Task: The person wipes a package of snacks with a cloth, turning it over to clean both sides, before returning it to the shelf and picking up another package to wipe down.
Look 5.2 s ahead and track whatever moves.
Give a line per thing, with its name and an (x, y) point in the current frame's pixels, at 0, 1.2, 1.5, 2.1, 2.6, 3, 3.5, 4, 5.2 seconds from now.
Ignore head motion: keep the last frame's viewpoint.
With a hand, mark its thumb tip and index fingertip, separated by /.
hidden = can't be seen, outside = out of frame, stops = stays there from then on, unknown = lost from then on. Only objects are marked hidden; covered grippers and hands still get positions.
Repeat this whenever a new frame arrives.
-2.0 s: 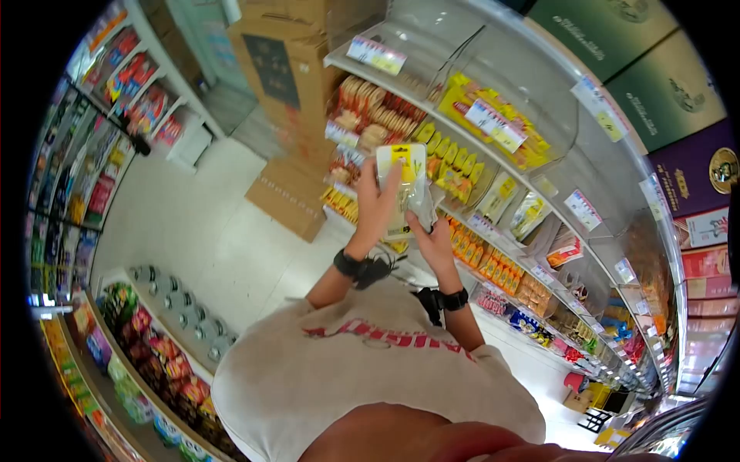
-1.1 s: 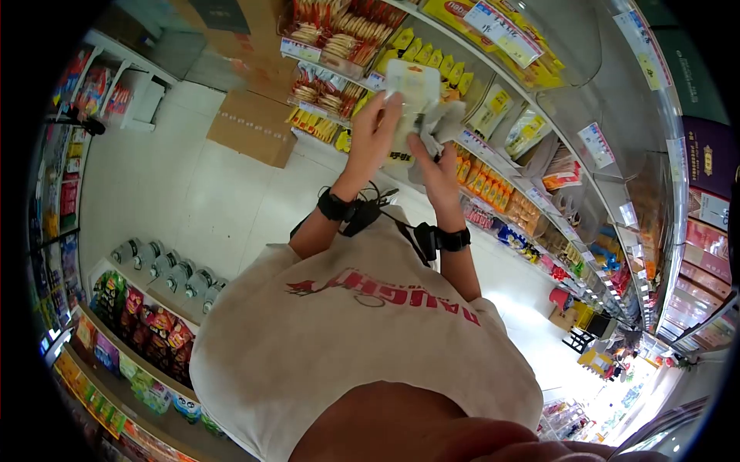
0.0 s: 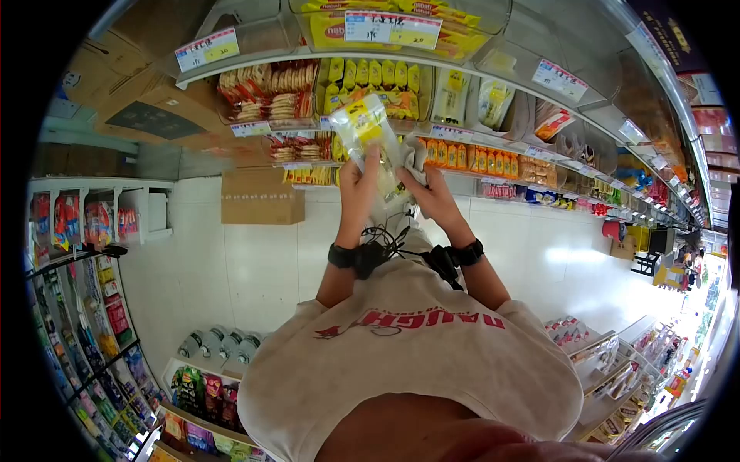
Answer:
grey cloth: (413, 159) (570, 199) (611, 236) (583, 217) (560, 226) (554, 206) (518, 194) (474, 165) (475, 120)
clear snack package with yellow label: (370, 141) (527, 178) (527, 188) (543, 222) (537, 195) (496, 180) (463, 152) (431, 132) (447, 90)
left hand: (377, 150)/(383, 150) (533, 217)/(534, 195) (537, 223)/(536, 199) (549, 249)/(556, 228) (547, 231)/(538, 205) (530, 206)/(522, 189) (490, 170)/(488, 166) (435, 162)/(428, 157) (458, 101)/(460, 93)
right hand: (401, 172)/(399, 166) (562, 195)/(555, 185) (604, 224)/(604, 210) (586, 219)/(574, 203) (547, 232)/(557, 215) (539, 213)/(547, 192) (493, 198)/(490, 188) (466, 184)/(465, 166) (473, 135)/(481, 114)

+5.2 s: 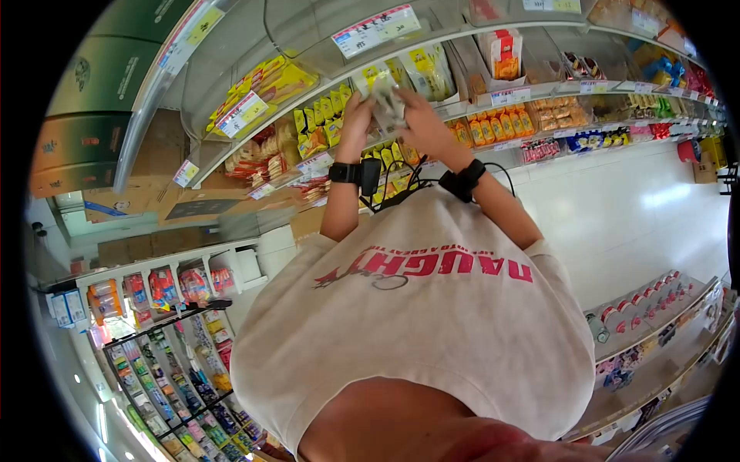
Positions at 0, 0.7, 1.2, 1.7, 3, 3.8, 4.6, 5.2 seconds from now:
grey cloth: (388, 109) (392, 110) (416, 90) (426, 74) (371, 105) (329, 192) (346, 196) (488, 179)
clear snack package with yellow label: (378, 90) (390, 81) stops
clear snack package with yellow label: (428, 72) (428, 72) (428, 72) (417, 65) (374, 145) (317, 180) (331, 161) (458, 151)
left hand: (374, 99)/(377, 90) (378, 90)/(376, 71) (410, 109)/(409, 91) (405, 79)/(400, 68) (368, 131)/(368, 121) (303, 177)/(304, 174) (322, 171)/(364, 143) (467, 177)/(465, 166)
right hand: (395, 123)/(393, 99) (398, 120)/(393, 98) (413, 97)/(418, 91) (421, 81)/(423, 69) (373, 117)/(380, 116) (327, 201)/(328, 189) (362, 206)/(340, 183) (478, 187)/(479, 164)

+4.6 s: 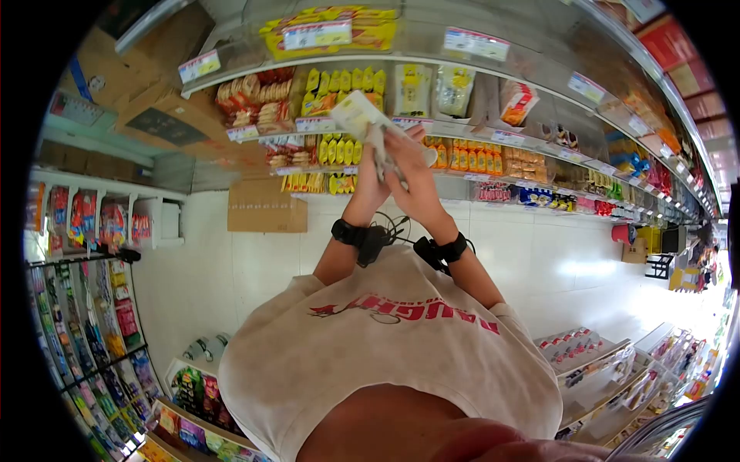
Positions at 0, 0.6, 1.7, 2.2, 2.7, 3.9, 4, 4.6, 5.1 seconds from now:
grey cloth: (383, 156) (490, 190) (536, 211) (499, 205) (494, 192) (562, 204) (540, 205) (511, 183) (441, 158)
clear snack package with yellow label: (365, 122) (489, 164) (528, 199) (493, 173) (489, 160) (530, 183) (540, 194) (505, 176) (416, 150)
left hand: (364, 125)/(405, 120) (486, 180)/(482, 172) (515, 218)/(511, 208) (494, 181)/(492, 179) (485, 173)/(484, 169) (515, 215)/(511, 195) (520, 223)/(517, 204) (489, 194)/(482, 192) (419, 156)/(414, 168)
right hand: (392, 171)/(384, 141) (482, 193)/(486, 176) (531, 222)/(535, 203) (493, 218)/(504, 189) (483, 195)/(484, 179) (560, 208)/(559, 193) (540, 211)/(538, 197) (505, 188)/(505, 177) (434, 167)/(431, 162)

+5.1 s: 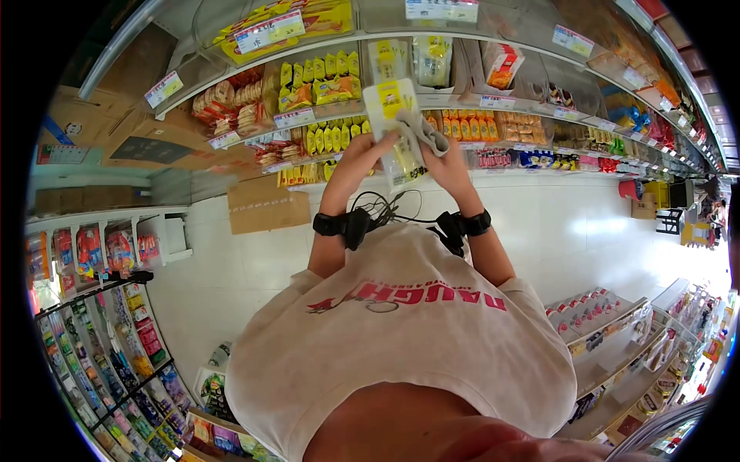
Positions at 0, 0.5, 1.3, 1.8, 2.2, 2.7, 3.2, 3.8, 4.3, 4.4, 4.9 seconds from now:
grey cloth: (424, 134) (406, 114) (387, 92) (395, 89) (398, 102) (433, 59) (454, 63) (422, 57) (361, 119) (358, 133) (436, 132)
clear snack package with yellow label: (394, 129) (355, 109) (379, 68) (391, 63) (395, 60) (388, 64) stops
clear snack package with yellow label: (432, 61) (432, 61) (432, 61) (432, 61) (432, 61) (427, 54) (425, 58) (391, 96) (347, 137) (334, 126) (417, 109)
left hand: (398, 135)/(397, 148) (351, 121)/(353, 137) (373, 77)/(384, 81) (381, 45)/(381, 51) (407, 65)/(401, 50) (420, 49)/(423, 47) (427, 47)/(421, 57) (391, 80)/(390, 77) (332, 111)/(335, 107) (325, 111)/(329, 109) (426, 128)/(423, 115)
right hand: (417, 144)/(414, 140) (393, 121)/(390, 111) (398, 104)/(398, 72) (408, 109)/(395, 89) (405, 111)/(396, 92) (430, 52)/(432, 46) (456, 63)/(455, 60) (413, 62)/(407, 55) (353, 130)/(354, 118) (352, 146)/(352, 134) (435, 157)/(435, 125)

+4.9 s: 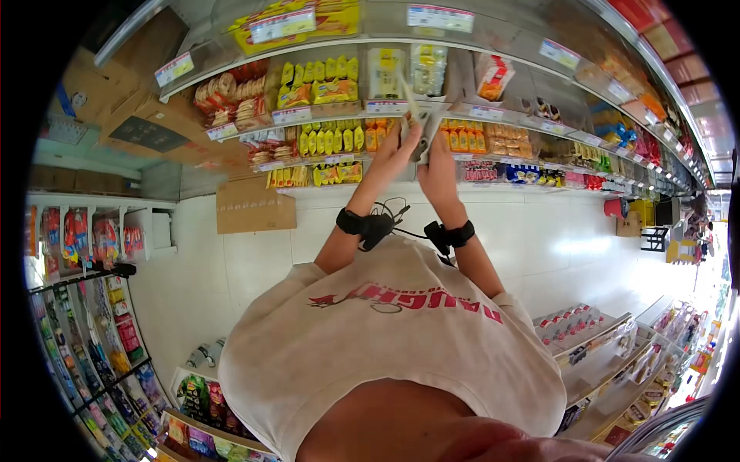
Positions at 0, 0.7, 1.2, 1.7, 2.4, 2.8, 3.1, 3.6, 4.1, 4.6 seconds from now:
grey cloth: (427, 133) (491, 197) (510, 216) (512, 209) (449, 148) (381, 135) (402, 107) (390, 116) (442, 80) (450, 69)
clear snack package with yellow label: (410, 110) (480, 163) (480, 176) (486, 189) (419, 134) (379, 104) (361, 109) (362, 108) (387, 86) (415, 96)
left hand: (418, 125)/(416, 116) (486, 177)/(484, 181) (496, 197)/(490, 199) (488, 213)/(483, 209) (416, 137)/(404, 150) (372, 102)/(393, 115) (361, 105)/(369, 115) (356, 95)/(366, 98) (396, 78)/(398, 82) (418, 108)/(420, 104)
right hand: (425, 156)/(426, 125) (483, 208)/(486, 191) (507, 220)/(502, 206) (506, 206)/(501, 194) (435, 153)/(437, 141) (382, 143)/(386, 103) (393, 111)/(397, 103) (374, 119)/(380, 109) (443, 79)/(437, 78) (445, 71)/(441, 68)

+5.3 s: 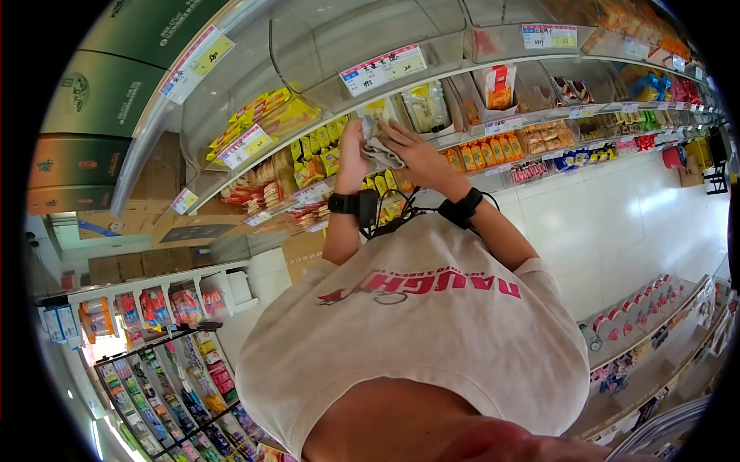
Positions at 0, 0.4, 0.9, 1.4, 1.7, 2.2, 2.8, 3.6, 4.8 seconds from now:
grey cloth: (378, 147) (389, 162) (435, 101) (424, 107) (450, 105) (426, 142) (394, 174) (470, 209) (522, 247)
clear snack package with yellow label: (427, 106) (427, 106) (427, 106) (418, 102) (424, 113) (402, 144) (380, 182) (428, 191) (504, 226)
left hand: (361, 119)/(370, 120) (384, 114)/(372, 97) (398, 111)/(397, 106) (414, 115)/(412, 94) (416, 116)/(407, 98) (396, 165)/(400, 163) (368, 204)/(370, 204) (444, 207)/(458, 185) (511, 264)/(507, 250)
right hand: (401, 161)/(383, 135) (394, 165)/(385, 147) (428, 97)/(428, 97) (427, 103)/(432, 97) (457, 99)/(452, 96) (428, 145)/(424, 136) (395, 177)/(395, 169) (468, 236)/(472, 201) (527, 231)/(517, 226)

